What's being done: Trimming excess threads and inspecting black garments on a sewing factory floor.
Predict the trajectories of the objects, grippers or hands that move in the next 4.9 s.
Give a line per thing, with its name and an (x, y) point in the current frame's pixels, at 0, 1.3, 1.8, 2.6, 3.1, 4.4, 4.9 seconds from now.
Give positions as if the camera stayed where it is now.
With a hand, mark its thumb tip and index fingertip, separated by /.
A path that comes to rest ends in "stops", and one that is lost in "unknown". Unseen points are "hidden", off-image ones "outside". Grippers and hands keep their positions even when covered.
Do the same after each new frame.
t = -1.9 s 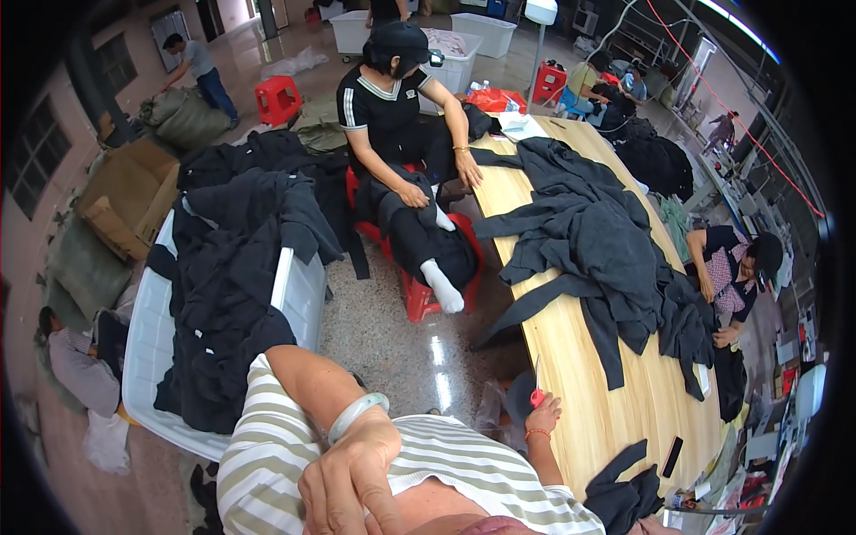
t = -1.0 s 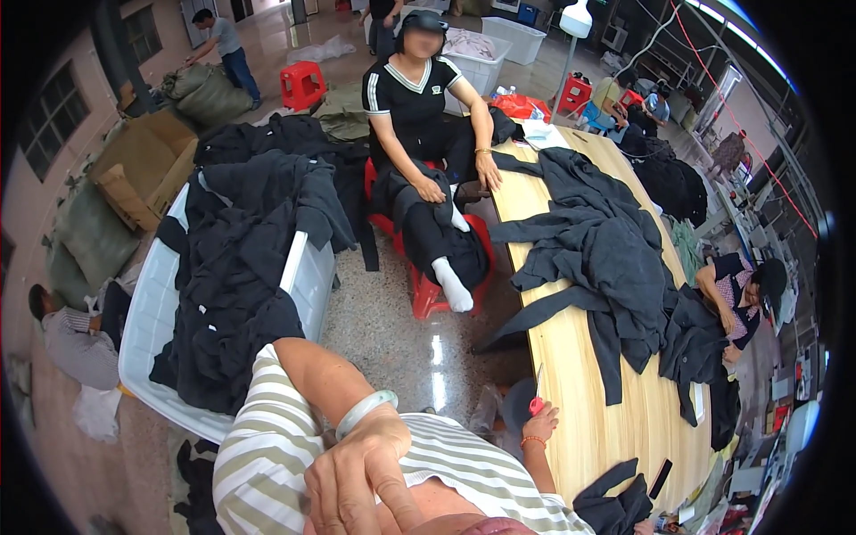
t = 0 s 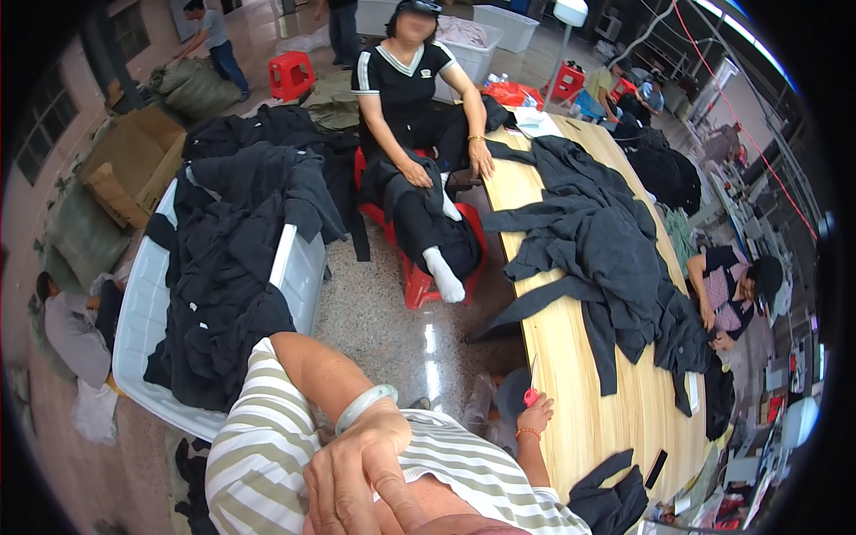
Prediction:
left hand: (315, 534)/outside (381, 418)/(374, 417) (380, 401)/(375, 400) (381, 419)/(371, 411) (380, 414)/(373, 407) (384, 421)/(377, 415) (386, 427)/(387, 424)

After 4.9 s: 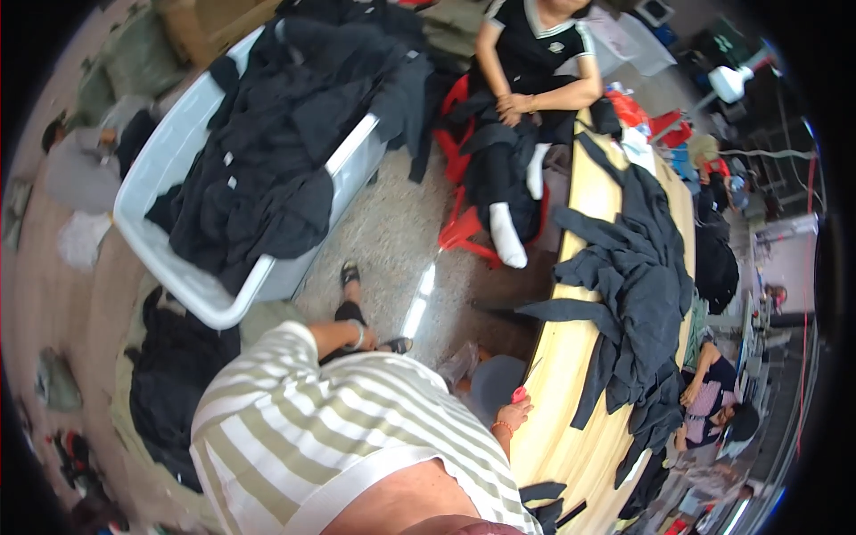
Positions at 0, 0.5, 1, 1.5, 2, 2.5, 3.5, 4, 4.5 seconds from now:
red-handled thread trimming tool: (520, 393) (513, 393) (460, 369) (453, 303) (426, 242) (376, 174) (371, 225) (411, 151) (370, 85)
black buttoned cardigan: (334, 83) (334, 83) (334, 83) (334, 83) (319, 124) (319, 158) (346, 100) (339, 49) (271, 142)
left hand: (369, 353)/(370, 351) (375, 353)/(373, 354) (354, 343)/(352, 343) (283, 164)/(274, 169) (293, 150)/(283, 157) (372, 242)/(367, 248) (339, 135)/(336, 136) (364, 95)/(352, 101) (174, 117)/(179, 99)
right hand: (511, 408)/(528, 396) (506, 408)/(519, 393) (455, 378)/(458, 373) (441, 313)/(449, 324) (415, 247)/(420, 251) (371, 194)/(369, 204) (364, 241)/(369, 247) (388, 169)/(397, 155) (372, 114)/(370, 92)

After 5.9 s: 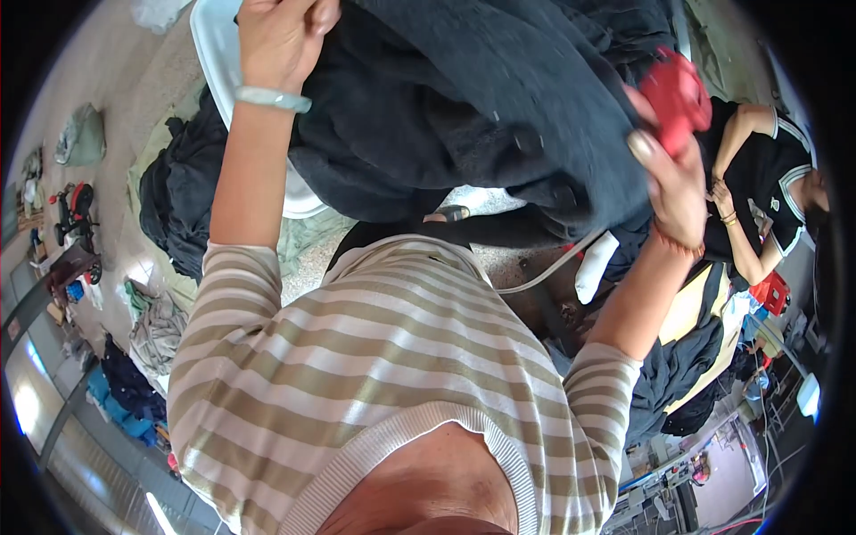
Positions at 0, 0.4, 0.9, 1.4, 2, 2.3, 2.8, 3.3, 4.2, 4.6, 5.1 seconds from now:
red-handled thread trimming tool: (673, 96) (566, 146) (521, 151) (498, 139) (530, 180) (535, 197) (521, 194) (542, 240) (532, 279) (541, 280) (546, 289)
black buttoned cardigan: (468, 114) (425, 123) (426, 125) (436, 118) (429, 129) (430, 134) (424, 129) (431, 132) (415, 137) (425, 140) (430, 137)
left hand: outside (425, 75)/(424, 69) (454, 61)/(454, 62) (465, 31)/(455, 28) (440, 68)/(432, 67) (451, 91)/(450, 90) (449, 102)/(450, 103) (467, 164)/(459, 130) (479, 182)/(469, 174) (478, 192)/(479, 190) (481, 279)/(473, 271)
right hand: (617, 137)/(612, 98) (544, 166)/(550, 155) (505, 163)/(504, 163) (478, 156)/(497, 152) (525, 202)/(543, 201) (537, 217)/(551, 209) (522, 220)/(536, 203) (536, 259)/(548, 245) (532, 296)/(541, 282) (536, 303)/(548, 288) (541, 303)/(548, 294)

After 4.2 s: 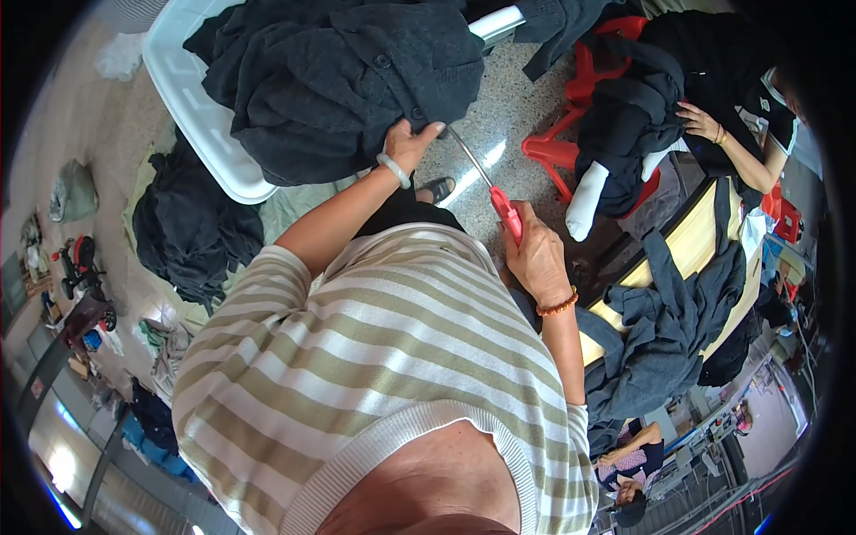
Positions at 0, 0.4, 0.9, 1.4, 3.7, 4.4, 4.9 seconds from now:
red-handled thread trimming tool: (504, 209) (514, 207) (526, 220) (493, 209) (448, 250) (456, 224) (447, 228)
black buttoned cardigan: (361, 100) (366, 98) (372, 90) (366, 81) (388, 53) (409, 53) (412, 59)
left hand: (436, 130)/(426, 126) (435, 139)/(437, 136) (453, 224)/(444, 219) (278, 66)/(265, 51) (252, 45)/(252, 39) (362, 79)/(386, 58) (382, 48)/(388, 43)
right hand: (509, 228)/(516, 210) (515, 235)/(525, 216) (523, 236)/(530, 226) (492, 224)/(501, 213) (444, 264)/(454, 258) (452, 244)/(464, 235) (442, 249)/(453, 241)

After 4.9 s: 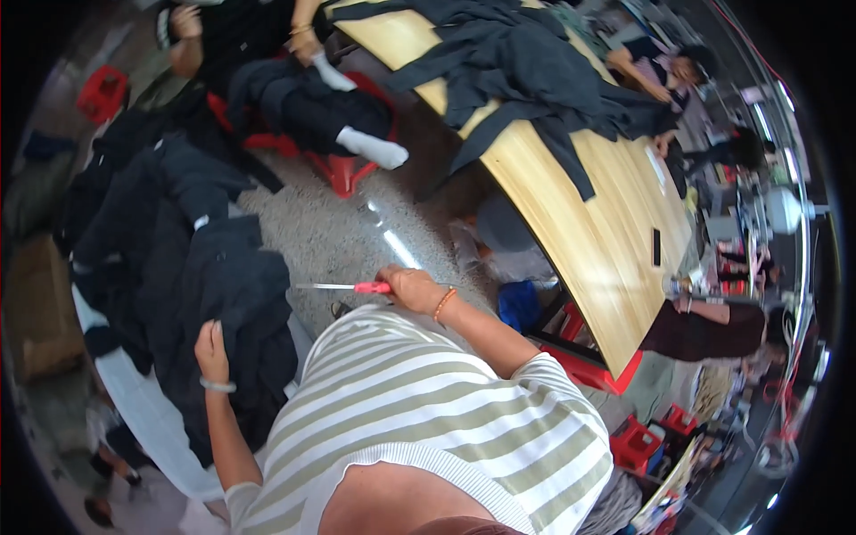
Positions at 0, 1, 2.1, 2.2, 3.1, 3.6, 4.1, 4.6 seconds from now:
red-handled thread trimming tool: (369, 288) (380, 303) (475, 247) (461, 243) (351, 262) (298, 275) (317, 269) (290, 267)
black buttoned cardigan: (238, 301) (245, 307) (461, 31) (453, 43) stops
black buttoned cardigan: hidden hidden (236, 351) (236, 351) (274, 340) (228, 366) (224, 367) (248, 348)
left hand: (219, 326)/(218, 320) (216, 300)/(206, 278) (434, 97)/(415, 83) (356, 156)/(340, 150) (228, 335)/(214, 338) (169, 399)/(166, 402) (178, 357)/(153, 360) (244, 306)/(238, 306)
right hand: (388, 293)/(383, 282) (396, 305)/(392, 296) (478, 257)/(483, 252) (467, 253)/(473, 249) (354, 273)/(361, 268) (299, 284)/(308, 277) (318, 279)/(328, 272) (297, 288)/(301, 278)

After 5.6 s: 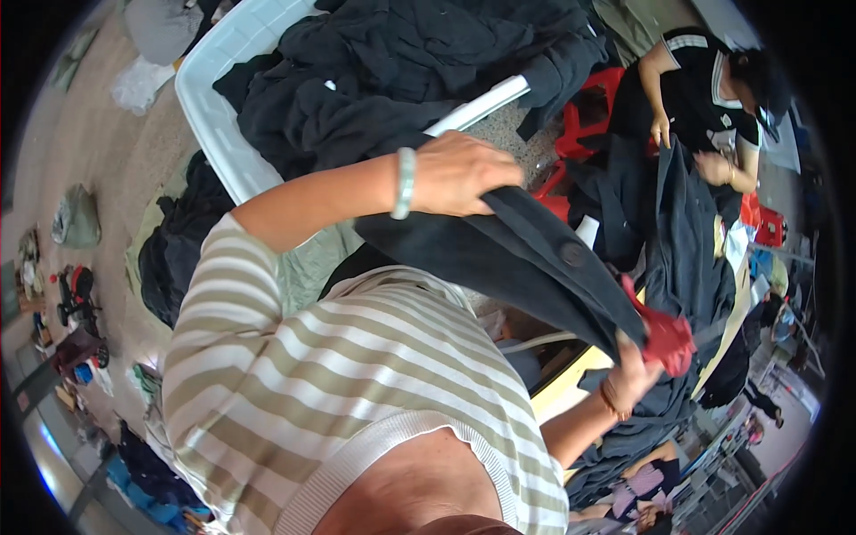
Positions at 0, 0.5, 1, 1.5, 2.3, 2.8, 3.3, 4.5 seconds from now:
red-handled thread trimming tool: (665, 338) (728, 292) hidden outside (522, 240) (465, 270) (468, 236) (472, 239)
black buttoned cardigan: (502, 247) (558, 248) (404, 33) (393, 65) (403, 135) (397, 135) (364, 118) (356, 134)
left hand: (496, 214)/(512, 188) (339, 91)/(333, 91) (410, 71)/(394, 14) (372, 157)/(368, 119) (421, 192)/(425, 180) (403, 174)/(401, 174) (369, 179)/(367, 175) (436, 140)/(423, 124)
right hand: (626, 327)/(637, 315) (697, 274)/(710, 261) unknown

